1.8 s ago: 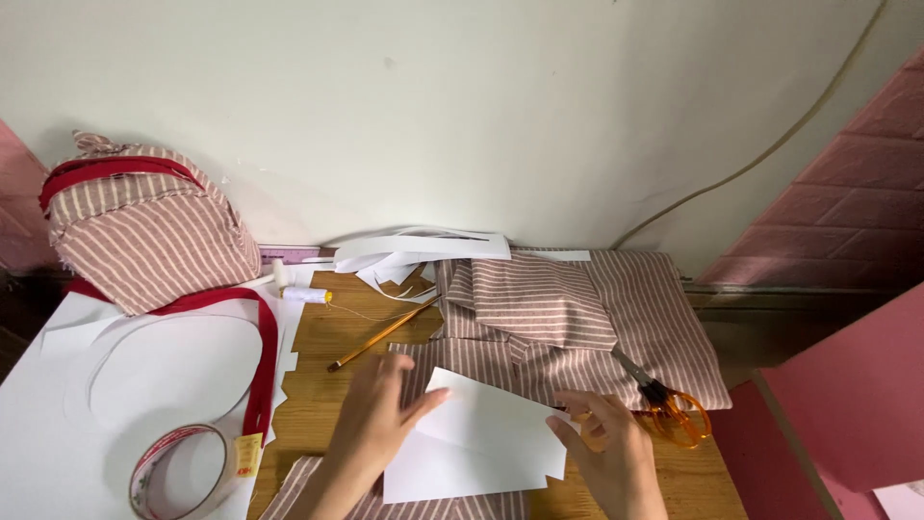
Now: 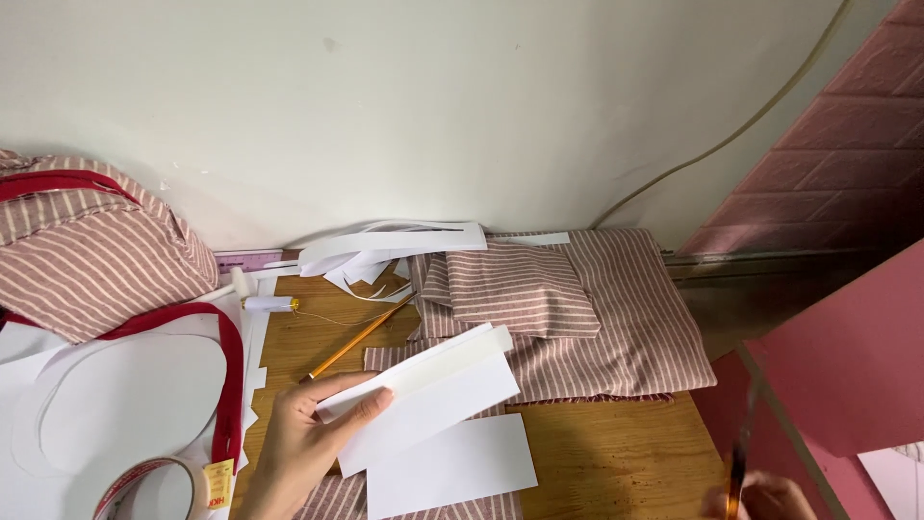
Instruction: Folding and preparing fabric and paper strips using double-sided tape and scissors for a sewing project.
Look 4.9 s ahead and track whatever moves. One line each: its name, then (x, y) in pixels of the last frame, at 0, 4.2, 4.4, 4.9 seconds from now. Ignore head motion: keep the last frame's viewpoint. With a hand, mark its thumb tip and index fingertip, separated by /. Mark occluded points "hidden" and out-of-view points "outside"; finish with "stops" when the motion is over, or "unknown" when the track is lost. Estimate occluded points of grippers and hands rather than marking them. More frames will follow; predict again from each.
white paper strip with tape: (426, 393) (406, 457) (406, 457) (433, 462)
left hand: (387, 399)/(383, 379) outside (324, 481)/(297, 456) (385, 464)/(355, 456)

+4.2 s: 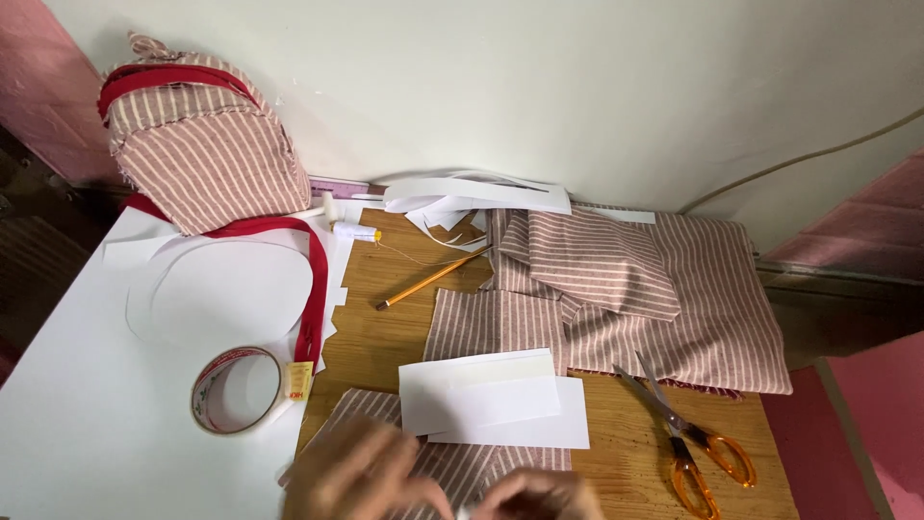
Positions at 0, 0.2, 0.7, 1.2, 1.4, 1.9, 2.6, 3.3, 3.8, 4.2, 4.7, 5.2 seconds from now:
white paper strip with tape: (481, 390) (481, 390) (499, 403) (506, 401) (507, 402) (507, 401) (507, 403) (507, 403) (507, 403) (507, 403) (521, 399) (517, 391)
roll of double-sided tape: (238, 390) (238, 390) (238, 390) (238, 390) (238, 390) (238, 390) (242, 384) (413, 381) (328, 367) (276, 375) stops
small piece of double-sided tape: hidden hidden hidden hidden hidden hidden hidden hidden (733, 359) (613, 407) (639, 399) (580, 340)
left hand: (405, 449)/(401, 454) (397, 397)/(372, 371) (448, 397)/(418, 385) (448, 382)/(437, 376) (442, 383)/(435, 380) (440, 385)/(432, 379) (254, 427)/(250, 407) (457, 428)/(453, 434) (368, 439)/(381, 421) (372, 419)/(340, 367) (520, 407)/(499, 363) (531, 386)/(502, 323)
right hand: (486, 489)/(487, 491) (493, 441)/(496, 438) (484, 420)/(469, 425) (486, 413)/(452, 418) (473, 410)/(450, 409) (447, 430)/(456, 384) (451, 377)/(449, 363) (472, 425)/(478, 409) (729, 369)/(726, 372) (618, 415)/(609, 401) (638, 415)/(656, 396) (598, 352)/(597, 335)

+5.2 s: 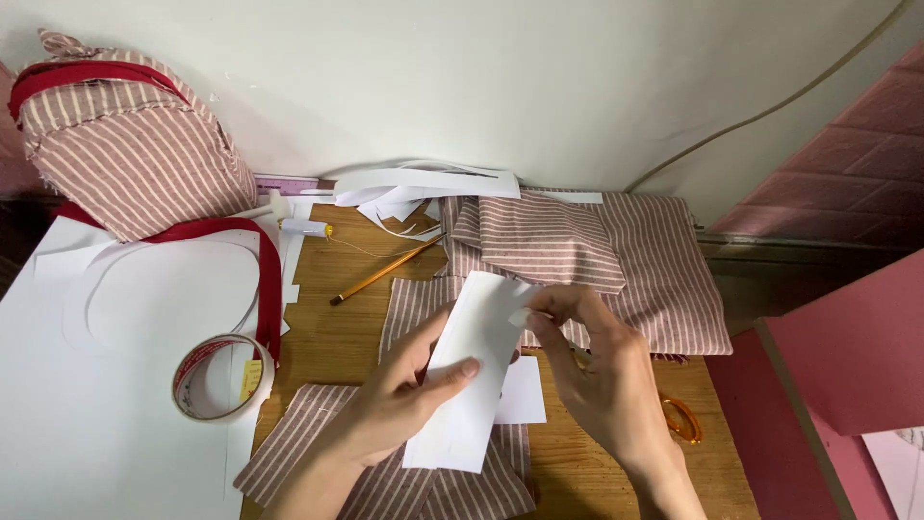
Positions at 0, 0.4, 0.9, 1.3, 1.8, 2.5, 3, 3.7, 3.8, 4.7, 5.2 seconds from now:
white paper strip with tape: (468, 371) (463, 386) (461, 383) (462, 381) (467, 357) (463, 349) (448, 352) (431, 373) (429, 369) (440, 361) (431, 327)
left hand: (478, 364)/(453, 308) (499, 362)/(492, 310) (496, 336)/(453, 377) (492, 337)/(435, 380) (500, 312)/(454, 345) (463, 287)/(472, 316) (470, 296)/(481, 303) (462, 299)/(476, 309) (464, 298)/(476, 314) (461, 299)/(473, 307) (462, 311)/(467, 296)
right hand: (536, 325)/(535, 309) (523, 327)/(520, 316) (510, 333)/(508, 317) (505, 320)/(597, 248) (509, 286)/(507, 292) (482, 289)/(478, 269) (486, 295)/(482, 279) (477, 305)/(476, 294) (476, 306)/(476, 295) (487, 303)/(483, 297) (484, 322)/(485, 303)

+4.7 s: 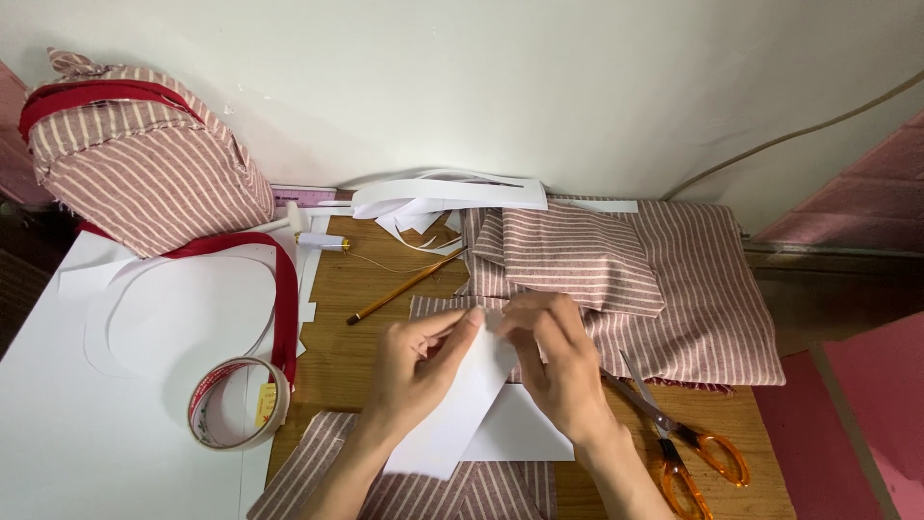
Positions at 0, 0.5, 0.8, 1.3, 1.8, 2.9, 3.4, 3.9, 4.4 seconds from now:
white paper strip with tape: (456, 394) (446, 365) (470, 318) (468, 316) (493, 340) (500, 338) (497, 330) (516, 343) (525, 354)
left hand: (480, 329)/(493, 335) (480, 348)/(485, 333) (488, 361)/(500, 343) (480, 359)/(503, 341) (490, 356)/(508, 345) (496, 366)/(488, 346) (493, 371)/(499, 349) (521, 389)/(522, 367) (462, 361)/(467, 338)
right hand: (508, 329)/(503, 324) (505, 356)/(505, 336) (507, 367)/(509, 347) (512, 364)/(508, 353) (520, 364)/(519, 359) (500, 368)/(501, 358) (505, 374)/(507, 365) (524, 380)/(527, 377) (529, 396)/(529, 383)

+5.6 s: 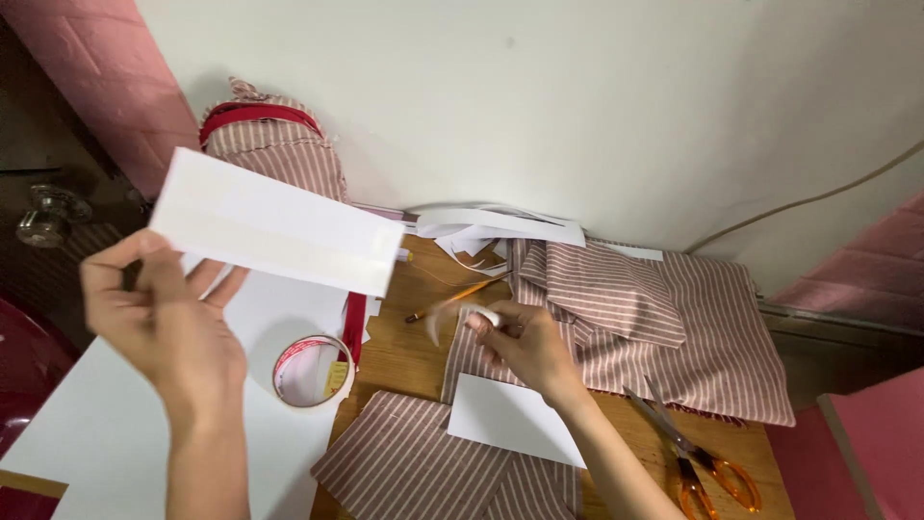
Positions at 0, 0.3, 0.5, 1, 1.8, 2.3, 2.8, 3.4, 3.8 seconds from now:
white paper strip with tape: (277, 224) (385, 316) (450, 350) (511, 357) (530, 334) (522, 333) (516, 337) (521, 346) (484, 372)
curled white tape backing strip: (462, 313) (453, 289) (452, 293) (451, 302) (448, 316) stops
left hand: (169, 249)/(161, 249) (292, 278)/(295, 276) (381, 289)/(389, 301) (525, 321)/(512, 348) (532, 352)/(522, 372) (526, 349)/(508, 370) (519, 345)/(504, 363) (521, 353)/(521, 353) (501, 340)/(494, 355)
right hand: (473, 325)/(471, 328) (455, 305)/(472, 227) (482, 295)/(473, 258) (545, 323)/(554, 299) (563, 335)/(566, 316) (545, 332)/(548, 316) (539, 334)/(540, 320) (544, 337)/(544, 330) (561, 316)/(557, 309)

